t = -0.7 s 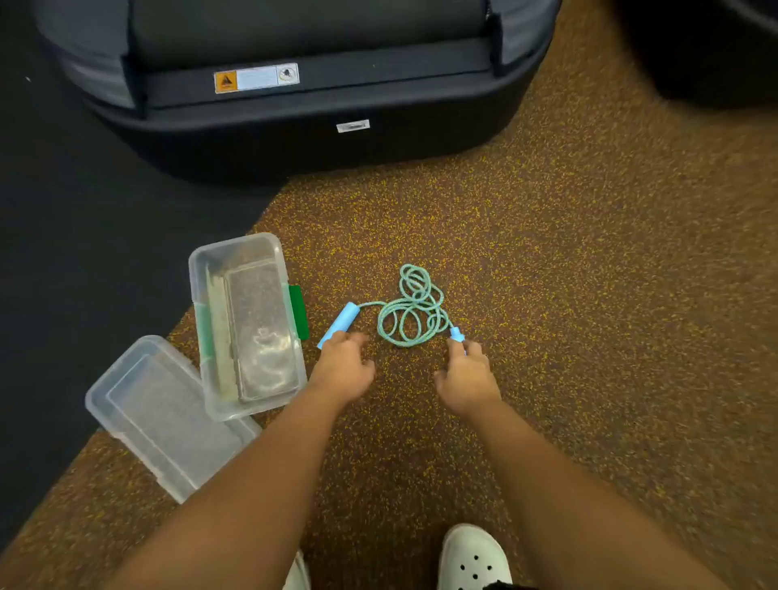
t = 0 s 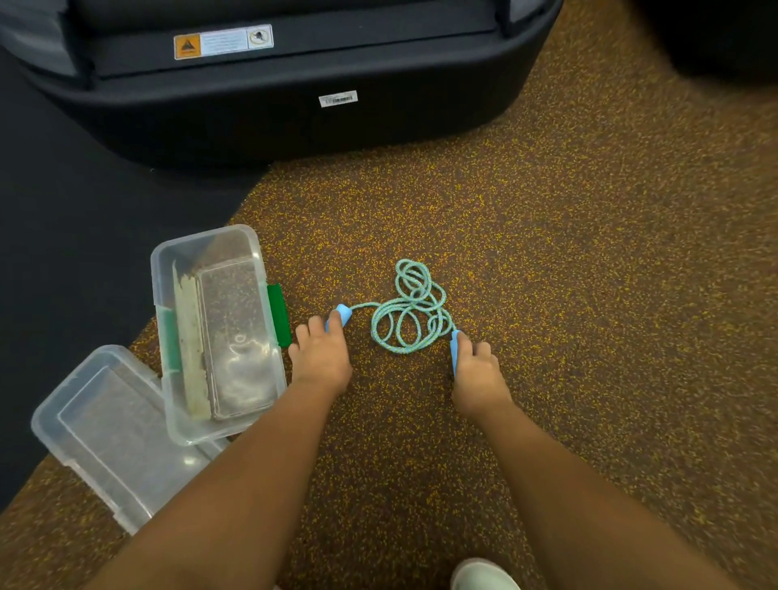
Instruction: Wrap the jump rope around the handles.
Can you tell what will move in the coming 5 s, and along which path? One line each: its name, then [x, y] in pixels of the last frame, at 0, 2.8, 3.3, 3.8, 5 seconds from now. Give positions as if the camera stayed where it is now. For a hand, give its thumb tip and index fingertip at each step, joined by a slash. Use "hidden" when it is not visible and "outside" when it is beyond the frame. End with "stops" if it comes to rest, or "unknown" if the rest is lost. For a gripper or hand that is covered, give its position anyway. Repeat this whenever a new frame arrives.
green jump rope with blue handles: [407, 314] [389, 360] [379, 334] [368, 344] [368, 331]
left hand: [343, 351]/[331, 308] [388, 297]/[454, 162] [370, 295]/[408, 169] [425, 337]/[447, 283] [309, 127]/[444, 193]

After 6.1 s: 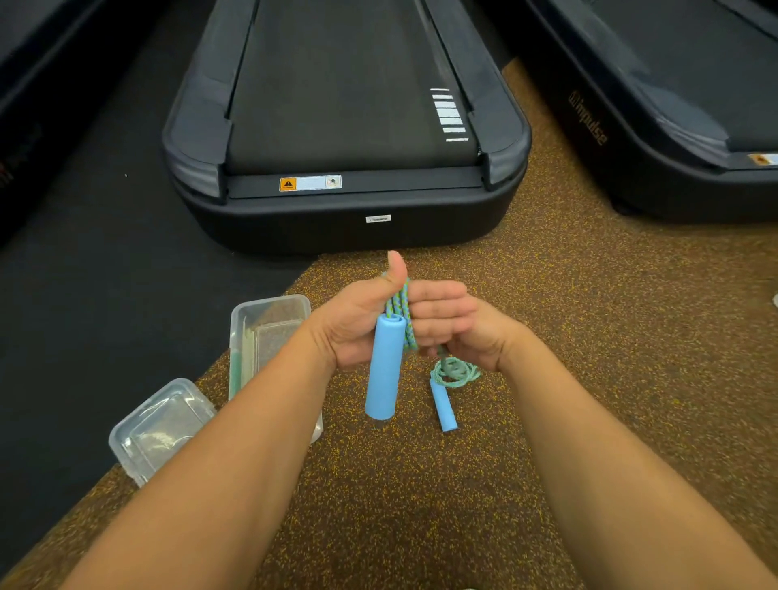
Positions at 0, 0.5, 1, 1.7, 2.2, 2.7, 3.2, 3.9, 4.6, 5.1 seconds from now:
green jump rope with blue handles: [404, 341] [399, 333] [404, 337] [403, 335] [391, 322] [390, 322] [400, 331] [395, 316] [395, 330] [391, 312]
left hand: [405, 255]/[466, 298] [386, 252]/[431, 273] [410, 264]/[449, 304] [405, 251]/[470, 291] [371, 248]/[421, 264] [392, 249]/[432, 279] [408, 255]/[456, 303] [379, 240]/[432, 262] [402, 263]/[442, 304] [379, 235]/[446, 269]
right hand: [417, 311]/[396, 317] [418, 340]/[419, 355] [415, 291]/[425, 301] [421, 281]/[408, 294] [415, 331]/[413, 346] [421, 301]/[419, 312] [410, 266]/[410, 273] [415, 330]/[416, 343] [411, 276]/[421, 284] [415, 298]/[392, 307]

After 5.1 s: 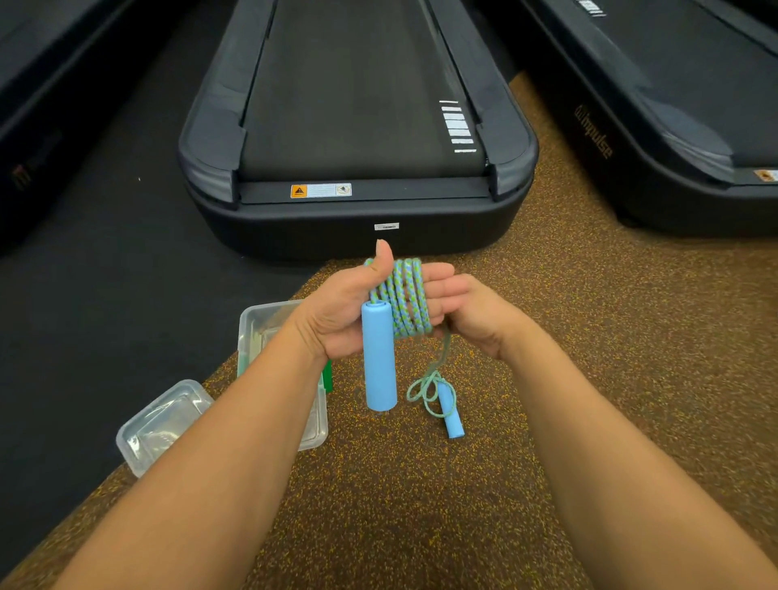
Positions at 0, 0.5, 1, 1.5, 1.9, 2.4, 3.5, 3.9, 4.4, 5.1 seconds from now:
green jump rope with blue handles: [401, 319] [400, 317] [391, 319] [389, 337] [386, 334] [380, 311] [394, 334] [404, 333] [409, 322] [395, 310]
left hand: [393, 244]/[457, 278] [387, 248]/[437, 271] [387, 259]/[427, 285] [396, 276]/[431, 316] [389, 270]/[442, 315] [360, 241]/[423, 266] [399, 272]/[438, 307] [411, 269]/[455, 317] [410, 258]/[462, 293] [378, 247]/[433, 276]
right hand: [424, 305]/[402, 313] [410, 335]/[412, 356] [417, 332]/[424, 337] [401, 281]/[408, 292] [400, 278]/[396, 296] [392, 335]/[383, 338] [400, 285]/[408, 292] [404, 272]/[400, 281] [414, 288]/[401, 305] [414, 326]/[416, 346]

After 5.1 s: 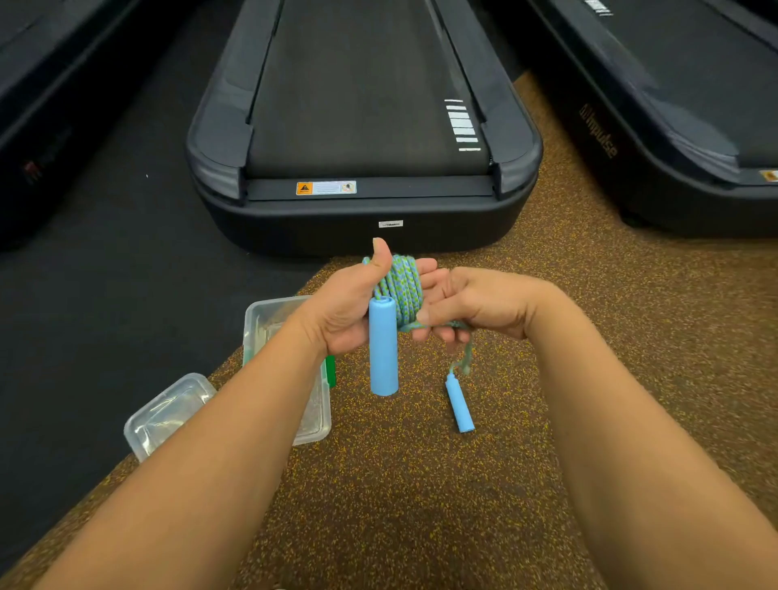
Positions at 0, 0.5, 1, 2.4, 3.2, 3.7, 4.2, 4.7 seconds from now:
green jump rope with blue handles: [399, 304] [407, 326] [412, 334] [397, 308] [416, 337] [411, 322] [400, 306] [393, 310]
left hand: [383, 243]/[436, 271] [424, 276]/[454, 300] [420, 267]/[460, 321] [392, 250]/[439, 280] [423, 273]/[466, 329] [417, 258]/[463, 304] [380, 237]/[439, 264] [395, 256]/[429, 286]
right hand: [417, 320]/[419, 339] [420, 297]/[432, 307] [416, 270]/[410, 272] [412, 325]/[413, 337] [407, 272]/[399, 269] [426, 298]/[420, 317] [401, 345]/[402, 358] [421, 341]/[432, 339]

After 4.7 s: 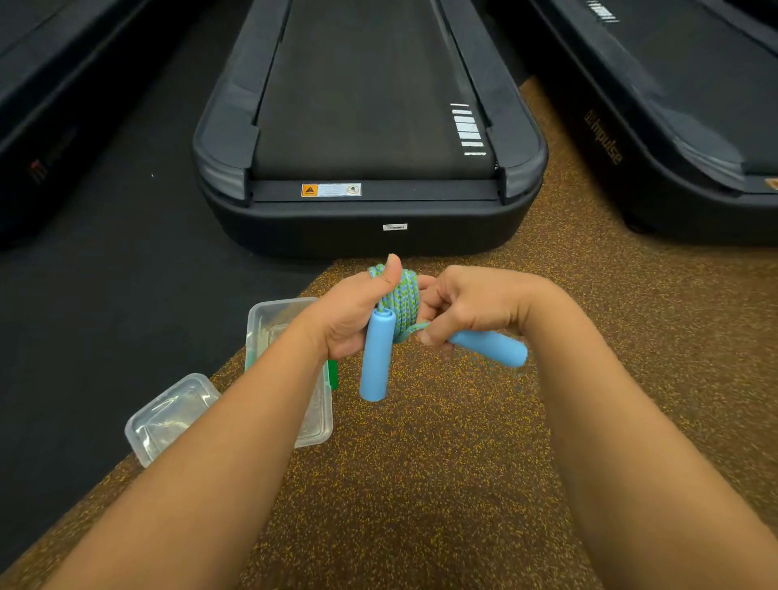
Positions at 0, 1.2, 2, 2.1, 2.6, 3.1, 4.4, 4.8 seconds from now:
green jump rope with blue handles: [399, 314] [392, 319] [394, 319] [394, 320] [400, 324] [395, 331] [392, 324] [394, 321]
left hand: [402, 260]/[435, 291] [419, 289]/[443, 312] [407, 274]/[442, 293] [415, 277]/[443, 291] [420, 288]/[450, 313] [423, 309]/[453, 328] [426, 313]/[447, 326] [422, 310]/[444, 321]
right hand: [426, 345]/[437, 344] [406, 297]/[403, 257] [400, 296]/[409, 252] [401, 299]/[403, 239] [398, 301]/[392, 271] [404, 292]/[386, 298] [407, 294]/[382, 283] [406, 291]/[386, 283]

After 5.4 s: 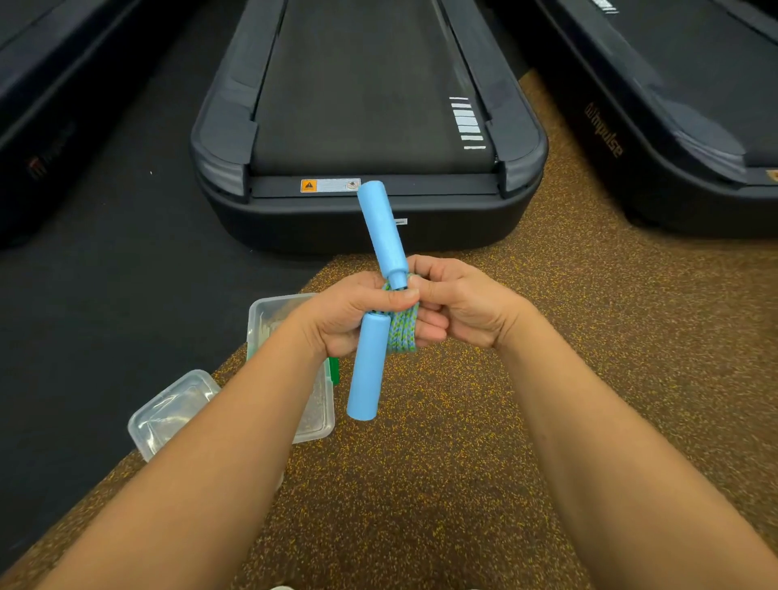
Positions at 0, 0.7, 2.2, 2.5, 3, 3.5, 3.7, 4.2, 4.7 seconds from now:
green jump rope with blue handles: [394, 316] [395, 312] [404, 287] [390, 275] [382, 279] [383, 282] [382, 279] [376, 287] [365, 295]
left hand: [422, 302]/[441, 310] [424, 305]/[437, 311] [410, 293]/[410, 274] [391, 275]/[390, 259] [379, 267]/[379, 251] [375, 258]/[373, 252] [372, 254]/[372, 247] [348, 213]/[367, 246] [305, 245]/[334, 256]
right hand: [399, 284]/[382, 280] [394, 274]/[383, 276] [440, 229]/[438, 210] [448, 236]/[449, 232] [411, 286]/[403, 256] [395, 276]/[374, 257] [391, 277]/[376, 248] [372, 288]/[376, 240] [357, 298]/[374, 248]

